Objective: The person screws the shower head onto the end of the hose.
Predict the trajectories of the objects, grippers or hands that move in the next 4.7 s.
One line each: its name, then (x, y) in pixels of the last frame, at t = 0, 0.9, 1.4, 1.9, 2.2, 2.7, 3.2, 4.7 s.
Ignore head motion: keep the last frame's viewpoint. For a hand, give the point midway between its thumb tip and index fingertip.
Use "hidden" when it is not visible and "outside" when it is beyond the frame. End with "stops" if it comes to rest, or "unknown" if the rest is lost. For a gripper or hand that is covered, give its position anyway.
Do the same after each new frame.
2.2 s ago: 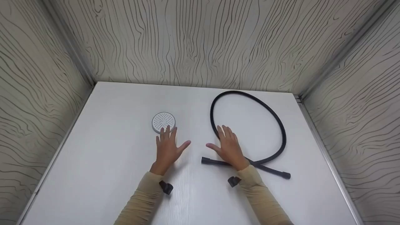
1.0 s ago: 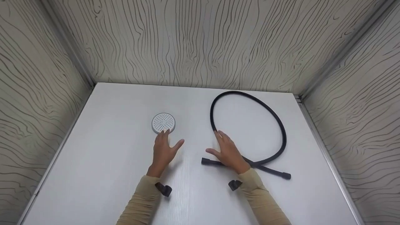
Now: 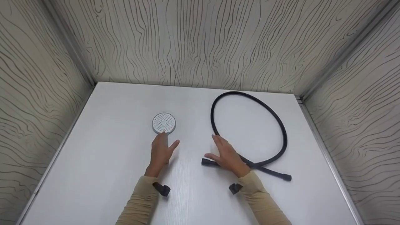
left hand: (177, 142) (175, 145) (174, 146) (174, 147) (173, 146) (172, 148) (172, 148) (176, 148)
right hand: (213, 150) (212, 159) (211, 162) (211, 165) (210, 168) (213, 172) stops

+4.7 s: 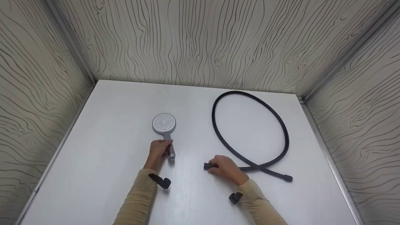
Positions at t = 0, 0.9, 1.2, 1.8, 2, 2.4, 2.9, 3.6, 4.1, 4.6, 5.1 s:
chrome handheld shower head: (166, 133) (167, 131) (169, 131) (167, 130) (167, 130) (166, 129) (165, 127) (165, 126) (166, 125) stops
left hand: (176, 147) (178, 145) (179, 144) (180, 143) (180, 143) (179, 142) (180, 141) (181, 140) (183, 139) (186, 139) (187, 140)
right hand: (213, 174) (213, 170) (214, 169) (214, 166) (214, 165) (214, 162) (213, 161) (211, 157) (209, 156) (207, 157) (206, 158)

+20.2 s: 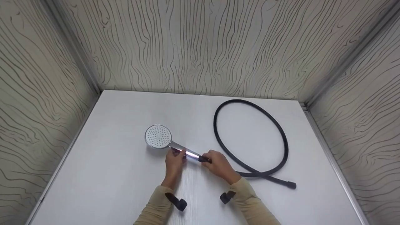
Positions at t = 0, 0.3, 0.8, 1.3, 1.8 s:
left hand: (188, 155) (188, 157) (188, 160) (187, 163) (186, 164)

